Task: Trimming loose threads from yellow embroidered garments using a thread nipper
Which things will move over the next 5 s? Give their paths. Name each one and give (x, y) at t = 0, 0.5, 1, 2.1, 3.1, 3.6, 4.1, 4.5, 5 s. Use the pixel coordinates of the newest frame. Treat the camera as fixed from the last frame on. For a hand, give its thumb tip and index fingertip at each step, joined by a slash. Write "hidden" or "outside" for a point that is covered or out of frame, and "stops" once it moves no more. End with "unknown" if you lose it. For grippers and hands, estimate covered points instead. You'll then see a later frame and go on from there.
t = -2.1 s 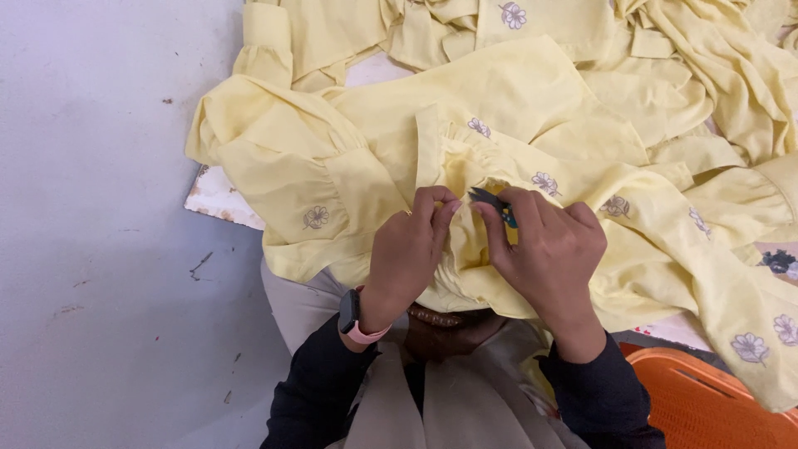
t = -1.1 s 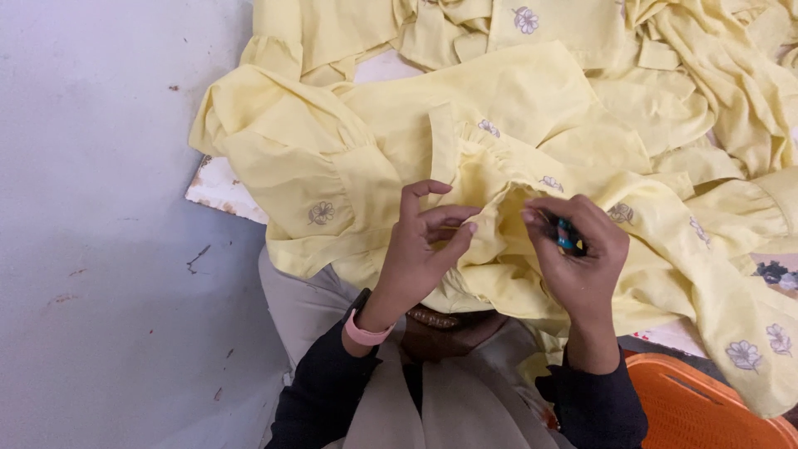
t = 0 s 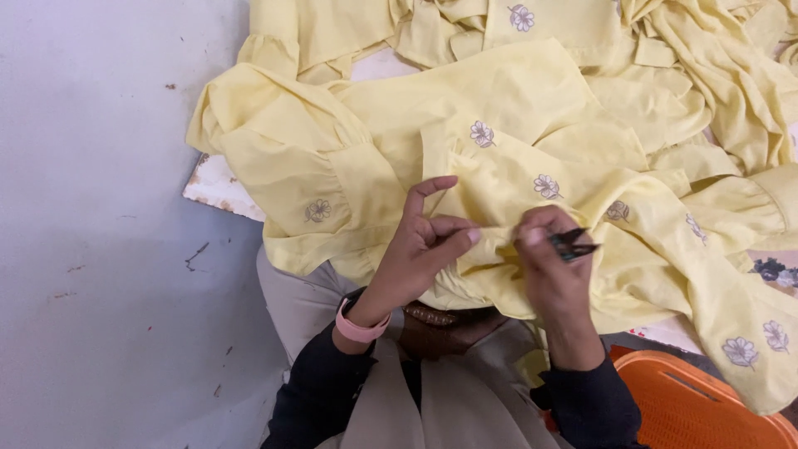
teal and black thread nipper: (569, 246) (545, 246) (527, 246) (545, 270) (534, 258) (521, 267) (577, 263) (770, 305) (644, 318)
yellow embroidered blouse: (461, 180) (459, 181) (461, 180) (458, 182) (460, 181) (459, 182) (455, 187) (486, 215) (468, 195)
left hand: (466, 238)/(446, 186) (463, 233)/(440, 179) (470, 246)/(448, 182) (492, 263)/(474, 188) (502, 259)/(494, 254) (488, 261)/(485, 247) (438, 249)/(420, 219) (392, 222)/(393, 210) (482, 222)/(467, 164)
right hand: (525, 225)/(520, 228) (515, 248)/(536, 227) (515, 246)/(523, 236) (514, 258)/(513, 263) (521, 250)/(551, 259) (512, 255)/(536, 266) (577, 259)/(574, 233) (740, 298)/(752, 284) (599, 316)/(598, 299)

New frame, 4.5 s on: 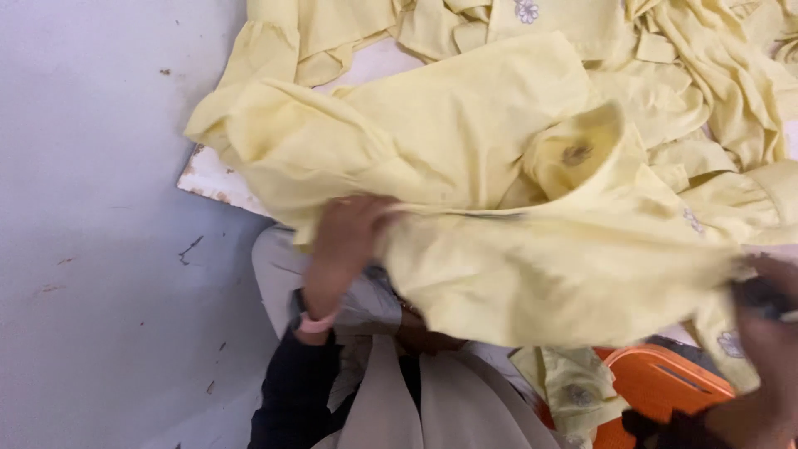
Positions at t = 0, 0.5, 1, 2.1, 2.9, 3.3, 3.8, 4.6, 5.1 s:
teal and black thread nipper: (761, 297) (646, 309) (571, 253) (671, 173) (492, 242) (492, 240) (535, 227) (516, 238) (517, 241)
yellow embroidered blouse: (486, 207) (471, 186) (477, 175) (457, 187) stops
left hand: (393, 213)/(394, 201) (487, 212)/(472, 154) (511, 215)/(493, 154) (380, 201)/(382, 220) (452, 240)/(428, 227) (453, 242)/(433, 227) (445, 237)/(392, 239) (446, 229)/(400, 235) (445, 240)/(405, 244)
right hand: (732, 290)/(744, 276) (601, 307)/(600, 290) (543, 220)/(548, 210) (649, 148)/(659, 154) (464, 242)/(479, 223) (465, 237)/(476, 225) (493, 226)/(495, 227) (491, 240)/(505, 223) (487, 249)/(497, 227)

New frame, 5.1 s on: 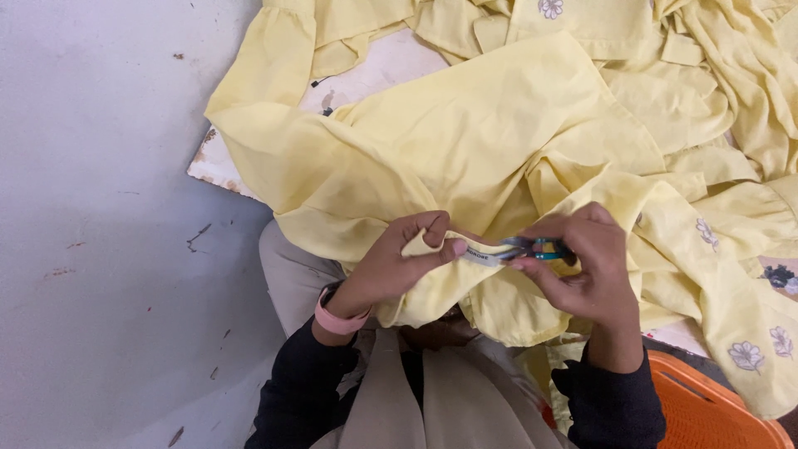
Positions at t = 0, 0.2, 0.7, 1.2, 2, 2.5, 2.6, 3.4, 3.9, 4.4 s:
teal and black thread nipper: (534, 249) (542, 270) (537, 287) (552, 310) (537, 280) (527, 277) (521, 278) (516, 275) (559, 257) (519, 270)
left hand: (461, 245)/(420, 248) (437, 273)/(427, 288) (395, 290)/(420, 296) (456, 373)/(449, 390) (494, 264)/(495, 268) (492, 267)/(493, 266) (489, 267)/(491, 266) (480, 277)/(483, 265) (431, 255)/(439, 251) (447, 254)/(458, 270)
right hand: (502, 256)/(514, 234) (530, 245)/(527, 244) (567, 243)/(544, 253) (556, 268)/(552, 276) (516, 282)/(528, 262) (518, 278)/(527, 267) (516, 277)/(523, 269) (486, 271)/(511, 260) (514, 261)/(528, 249) (503, 265)/(513, 254)

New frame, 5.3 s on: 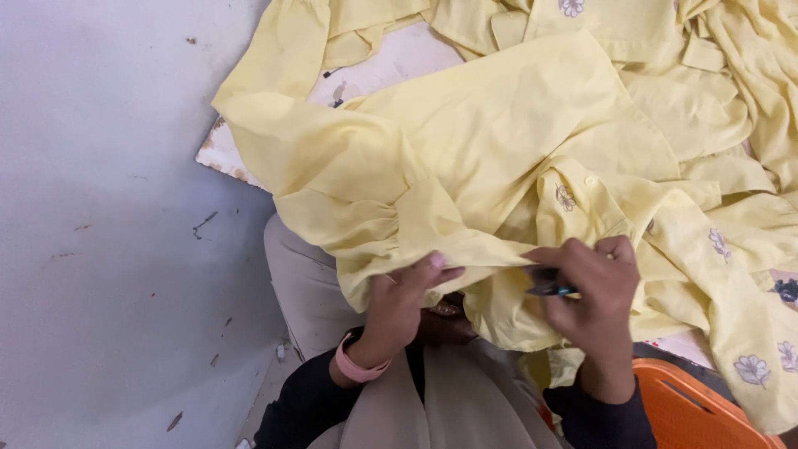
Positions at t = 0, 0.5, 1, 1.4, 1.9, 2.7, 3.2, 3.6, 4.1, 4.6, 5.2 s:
teal and black thread nipper: (551, 282) (518, 269) (504, 268) (520, 266) (541, 253) (498, 265) (497, 272) (547, 237) (600, 215) (608, 229) (551, 257)
left hand: (445, 262)/(438, 236) (462, 277)/(452, 235) (464, 275)/(450, 230) (465, 279)/(457, 238) (448, 257)/(450, 262) (466, 272)/(467, 261) (441, 236)/(443, 261) (407, 197)/(409, 154) (398, 182)/(410, 198) (453, 205)/(455, 181) (452, 206)/(473, 184)
right hand: (526, 262)/(527, 260) (496, 269)/(509, 248) (490, 266)/(497, 254) (485, 270)/(497, 252) (505, 264)/(523, 243) (478, 265)/(485, 250) (471, 259)/(486, 227) (514, 232)/(519, 190) (551, 206)/(561, 170) (559, 211)/(563, 180) (542, 245)/(553, 248)

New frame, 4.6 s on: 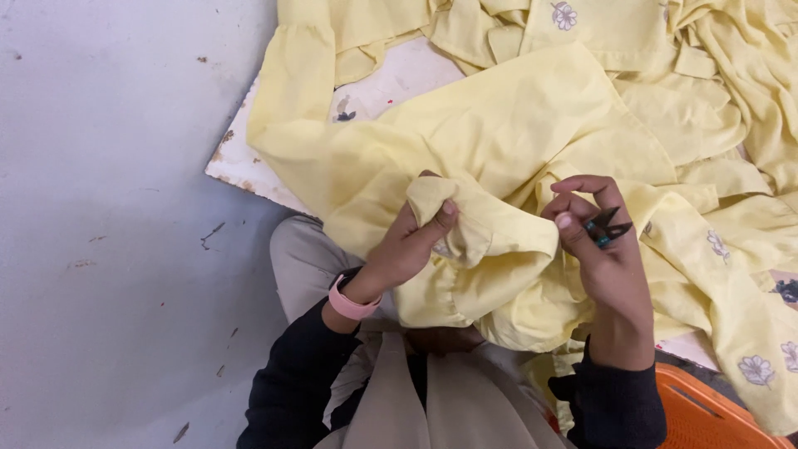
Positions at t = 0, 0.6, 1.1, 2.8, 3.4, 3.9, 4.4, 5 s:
teal and black thread nipper: (603, 228) (549, 256) (562, 249) (525, 247) (706, 141) outside (542, 235) (585, 280)
yellow embroidered blouse: (493, 197) (495, 197) (492, 199) (491, 202) (611, 209) (596, 217) (569, 220) (564, 226)
left hand: (454, 209)/(455, 186) (452, 209)/(472, 188) (468, 226)/(485, 225) (463, 238)/(471, 217) (469, 235)/(513, 203) (439, 148)/(451, 126) (481, 227)/(497, 179) (456, 282)/(465, 246)
right hand: (555, 213)/(558, 182) (540, 245)/(550, 248) (518, 261)/(542, 231) (495, 242)/(536, 225) unknown

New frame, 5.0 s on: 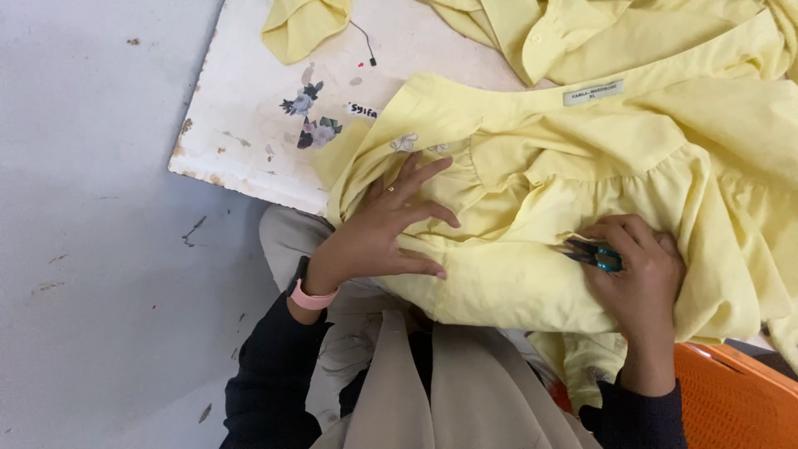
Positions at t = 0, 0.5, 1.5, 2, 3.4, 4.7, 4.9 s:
teal and black thread nipper: (594, 254) (588, 274) (503, 251) (463, 262) (595, 286) (576, 287) (580, 290)
yellow embroidered blouse: (567, 200) (560, 206) (557, 209) (558, 211) (595, 217) (588, 209) (587, 209)
left hand: (445, 274)/(453, 234) (435, 221)/(426, 218) (444, 257)/(442, 247) (433, 255)/(432, 246) (518, 277)/(481, 274) (506, 279)/(539, 245) (504, 281)/(529, 236)
right hand: (598, 261)/(586, 233) (550, 263)/(566, 246) (483, 243)/(501, 226) (458, 258)/(470, 254) (585, 281)/(580, 267) (523, 276)/(563, 254) (536, 289)/(550, 276)

